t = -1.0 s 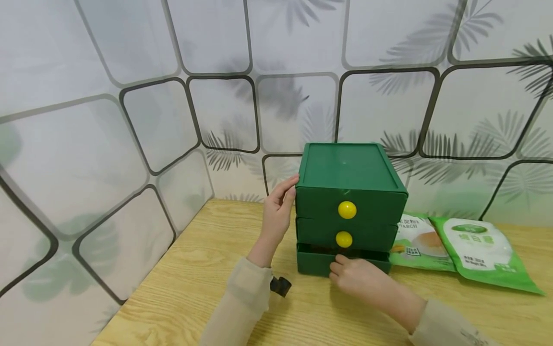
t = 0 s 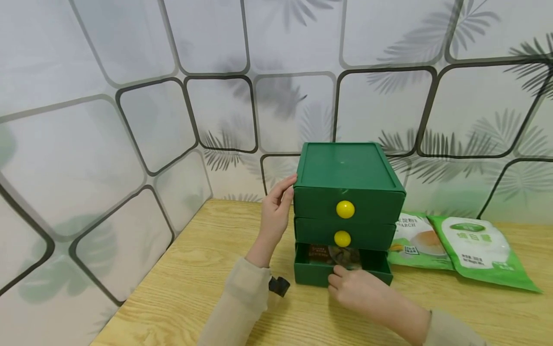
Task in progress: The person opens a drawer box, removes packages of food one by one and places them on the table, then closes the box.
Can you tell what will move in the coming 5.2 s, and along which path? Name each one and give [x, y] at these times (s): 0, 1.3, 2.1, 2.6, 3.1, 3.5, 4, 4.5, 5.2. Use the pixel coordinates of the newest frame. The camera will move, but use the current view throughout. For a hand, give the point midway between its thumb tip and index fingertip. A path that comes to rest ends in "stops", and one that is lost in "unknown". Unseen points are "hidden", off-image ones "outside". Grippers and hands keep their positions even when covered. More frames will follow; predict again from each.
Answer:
green drawer with yellow knob: [342, 265] [344, 271] [344, 274] [344, 276] [345, 277] [345, 279] [345, 281] [346, 287] [347, 289]
right hand: [336, 291] [335, 302] [335, 310] [334, 314] [332, 320] [330, 333] [330, 339] outside outside

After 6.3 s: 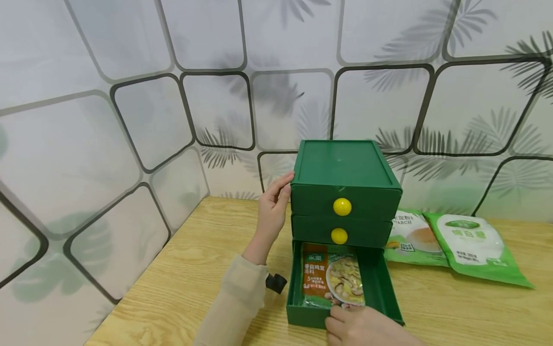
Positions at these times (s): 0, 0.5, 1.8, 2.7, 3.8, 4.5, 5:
right hand: outside [322, 323] [338, 298] [345, 295] [355, 300] [354, 304] [345, 300]

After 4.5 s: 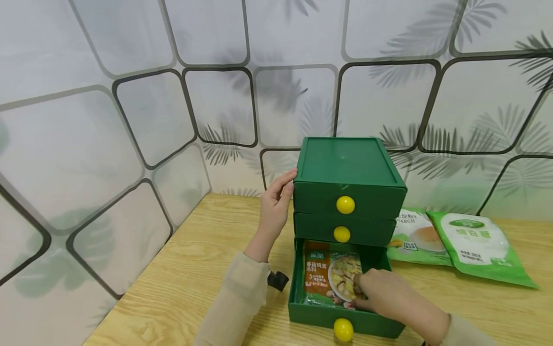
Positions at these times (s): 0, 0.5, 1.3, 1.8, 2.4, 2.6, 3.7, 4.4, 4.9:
right hand: [356, 303] [347, 298] [345, 284] [348, 270] [354, 256] [352, 255] [339, 261] [341, 262] [344, 264]

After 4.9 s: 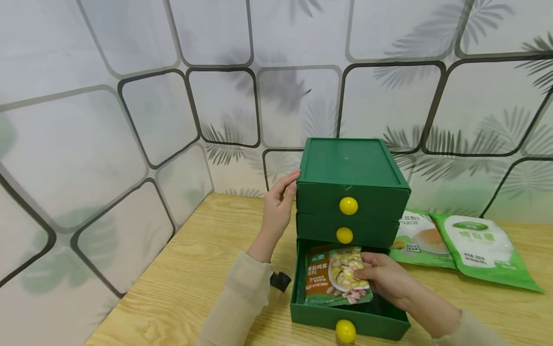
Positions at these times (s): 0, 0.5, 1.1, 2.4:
orange and green soup mix packet: [337, 275] [345, 277] [359, 278] [455, 278]
right hand: [346, 265] [356, 265] [374, 264] [469, 264]

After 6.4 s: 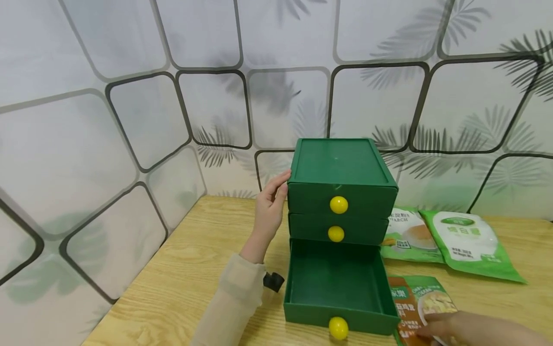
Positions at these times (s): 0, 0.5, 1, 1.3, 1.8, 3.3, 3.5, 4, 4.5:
orange and green soup mix packet: [425, 312] [425, 311] [424, 307] [423, 303] [423, 301] stops
right hand: [420, 328] [420, 338] [414, 324] [413, 316] [410, 309] [378, 258] [368, 269] [344, 311] [333, 337]

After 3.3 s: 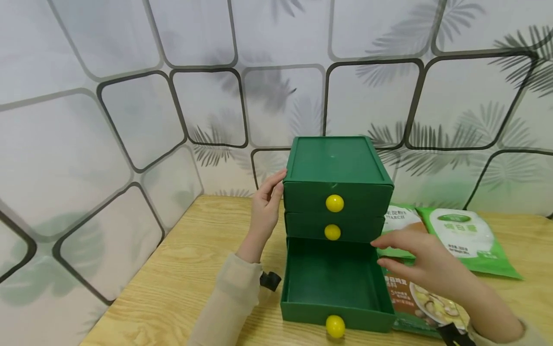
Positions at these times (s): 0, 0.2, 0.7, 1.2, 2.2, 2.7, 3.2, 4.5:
green drawer with yellow knob: [336, 284] [336, 284] [336, 284] [337, 283] [336, 280] [335, 272] [334, 262] [332, 250]
right hand: [374, 256] [364, 267] [340, 309] [330, 335] [333, 325] [332, 308] [330, 286] [333, 273]

